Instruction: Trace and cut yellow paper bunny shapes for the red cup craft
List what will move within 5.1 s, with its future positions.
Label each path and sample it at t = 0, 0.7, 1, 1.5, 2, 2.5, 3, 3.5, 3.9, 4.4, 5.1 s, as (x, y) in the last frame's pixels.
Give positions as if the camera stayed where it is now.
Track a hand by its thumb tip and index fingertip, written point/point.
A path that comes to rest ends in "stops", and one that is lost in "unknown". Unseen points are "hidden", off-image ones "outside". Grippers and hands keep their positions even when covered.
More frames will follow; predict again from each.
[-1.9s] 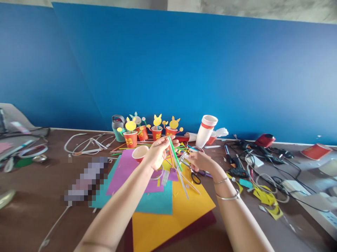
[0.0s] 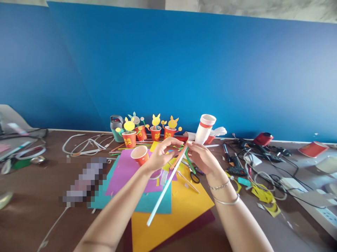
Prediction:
bundle of bendy straws (white, green, orange): (176, 167) (180, 172) (181, 168) (182, 166) (181, 160) (181, 167) (176, 165) (176, 164) (181, 163) stops
left hand: (182, 151)/(183, 145) (184, 153)/(186, 154) (187, 151)/(184, 157) (186, 152)/(185, 154) (174, 140)/(172, 142) (176, 145)/(177, 146) (181, 151)/(177, 151) (184, 154)/(181, 155) (188, 161)/(182, 160) (185, 158)/(183, 148) (184, 149)/(183, 153)
right hand: (187, 143)/(186, 146) (188, 143)/(186, 147) (188, 146)/(187, 147) (186, 147)/(186, 146) (179, 158)/(184, 168) (181, 150)/(181, 148) (182, 153)/(180, 154) unknown

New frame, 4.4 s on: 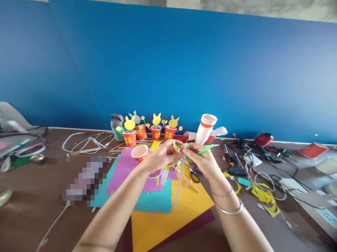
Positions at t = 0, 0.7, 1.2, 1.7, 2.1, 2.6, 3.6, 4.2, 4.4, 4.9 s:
bundle of bendy straws (white, green, orange): (183, 164) (184, 163) (185, 165) (182, 168) (182, 168) (171, 155) (166, 152) (167, 148) (164, 145) (171, 150)
black-handled scissors: (194, 176) (194, 176) (194, 176) (194, 176) (194, 176) (194, 176) (187, 173) (185, 175) (193, 168) (194, 177)
left hand: (186, 157)/(184, 148) (186, 148)/(184, 152) (183, 153)/(182, 155) (183, 150)/(180, 157) (182, 154)/(180, 157) (173, 142)/(167, 146) (168, 138)/(164, 143) (170, 140)/(166, 144) (166, 136)/(162, 140) (174, 140)/(171, 144)
right hand: (183, 149)/(182, 153) (189, 143)/(187, 147) (183, 149)/(184, 156) (185, 145)/(183, 151) (181, 148)/(181, 153) (194, 171)/(194, 170) (187, 187)/(183, 175) (182, 185)/(185, 180) (192, 178)/(190, 170) (186, 163)/(186, 161)

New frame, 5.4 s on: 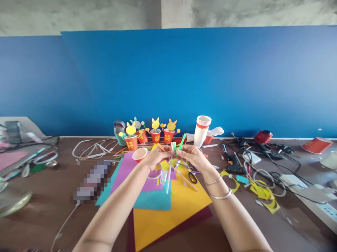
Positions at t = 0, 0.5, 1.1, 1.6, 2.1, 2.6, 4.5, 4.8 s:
bundle of bendy straws (white, green, orange): (172, 161) (171, 163) (173, 165) (173, 165) (174, 164) (178, 150) (177, 163) (176, 155)
red paper cup: (140, 155) (140, 155) (140, 155) (140, 155) (140, 155) (142, 158) (167, 165) (168, 161)
left hand: (178, 155)/(174, 157) (180, 162)/(174, 162) (175, 159)/(172, 164) (172, 159)/(170, 159) (170, 157)/(168, 155) (148, 162)/(143, 154) (175, 170)/(164, 156) (175, 167)/(165, 156)
right hand: (176, 152)/(176, 156) (173, 152)/(174, 153) (173, 154)/(174, 157) (175, 149)/(176, 153) (177, 148)/(177, 151) (188, 138)/(188, 141) (170, 159)/(166, 160) (180, 151)/(176, 144)

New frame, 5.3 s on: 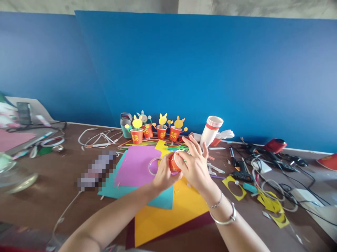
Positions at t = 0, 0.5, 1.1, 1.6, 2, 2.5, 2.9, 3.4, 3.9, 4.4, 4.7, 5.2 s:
bundle of bendy straws (white, green, orange): hidden hidden hidden hidden hidden (186, 164) hidden hidden hidden (182, 160) (181, 157) (179, 156)
red paper cup: (175, 162) (177, 165) (178, 169) (178, 170) (176, 168) (181, 168) (179, 170) (178, 167) (177, 167) (176, 161) stops
left hand: (181, 169)/(175, 154) (180, 173)/(176, 156) (181, 177)/(180, 159) (182, 179)/(180, 160) (182, 177)/(180, 159) (180, 177)/(177, 158) (181, 176)/(181, 160) (179, 175)/(178, 159) (180, 177)/(179, 159) (180, 171)/(174, 156) (182, 175)/(177, 157) (180, 172)/(176, 155)
right hand: (178, 154)/(175, 156) (185, 166)/(180, 168) (184, 168)/(180, 174) (186, 171)/(185, 177) (181, 166)/(178, 170) (194, 161)/(188, 160) (183, 170)/(183, 175) (180, 166)/(178, 170) (180, 165)/(177, 168) (196, 161)/(192, 165) (190, 171)/(189, 173) (184, 163)/(186, 161)

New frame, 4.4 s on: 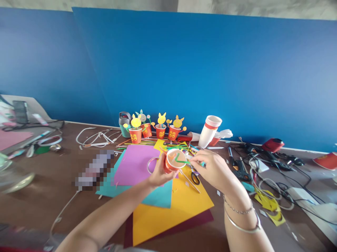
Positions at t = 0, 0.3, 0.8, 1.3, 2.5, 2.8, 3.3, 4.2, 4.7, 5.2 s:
bundle of bendy straws (white, green, orange): (180, 160) (179, 156) (177, 155) (175, 161) (169, 152) (178, 155) (179, 154) (179, 153) (171, 144) (175, 137)
red paper cup: (174, 160) (175, 161) (176, 161) (175, 161) (170, 154) (173, 156) (174, 157) (177, 161) (171, 154) (175, 150)
left hand: (178, 170)/(173, 155) (181, 174)/(175, 156) (179, 171)/(175, 154) (176, 166)/(170, 153) (173, 161)/(166, 149) (176, 164)/(168, 153) (178, 165)/(174, 153) (181, 172)/(178, 154) (176, 157)/(172, 148) (177, 151)/(178, 142)
right hand: (194, 160)/(190, 164) (188, 170)/(187, 172) (182, 162)/(184, 161) (179, 163)/(179, 163) (181, 160)/(177, 158) (189, 161)/(185, 165) (189, 157)/(186, 153) (177, 154)/(177, 156) (187, 144)/(183, 142) (187, 145)/(187, 146)

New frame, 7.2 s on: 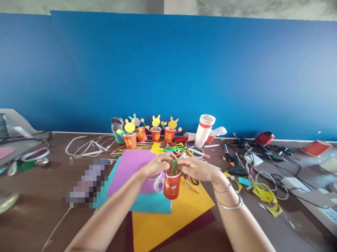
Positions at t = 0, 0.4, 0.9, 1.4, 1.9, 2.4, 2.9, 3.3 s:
bundle of bendy straws (white, green, orange): (174, 167) (174, 165) (178, 146) (178, 156) (182, 159) (184, 161) (184, 159) (181, 159)
red paper cup: (172, 184) (175, 182) (173, 160) (174, 158) (179, 161) (179, 162) (179, 161) (177, 164)
left hand: (172, 167)/(167, 169) (171, 165)/(168, 170) (168, 150)/(172, 145) (182, 171)/(179, 154) (184, 176)/(181, 158) (185, 176)/(184, 162) (184, 174)/(184, 160) (184, 178)/(184, 161)
right hand: (181, 168)/(181, 175) (182, 165)/(187, 172) (183, 148)/(184, 156) (181, 153)/(182, 143) (181, 151)/(176, 146) (186, 152)/(185, 154) (187, 151)/(185, 153) (181, 158)/(178, 164)

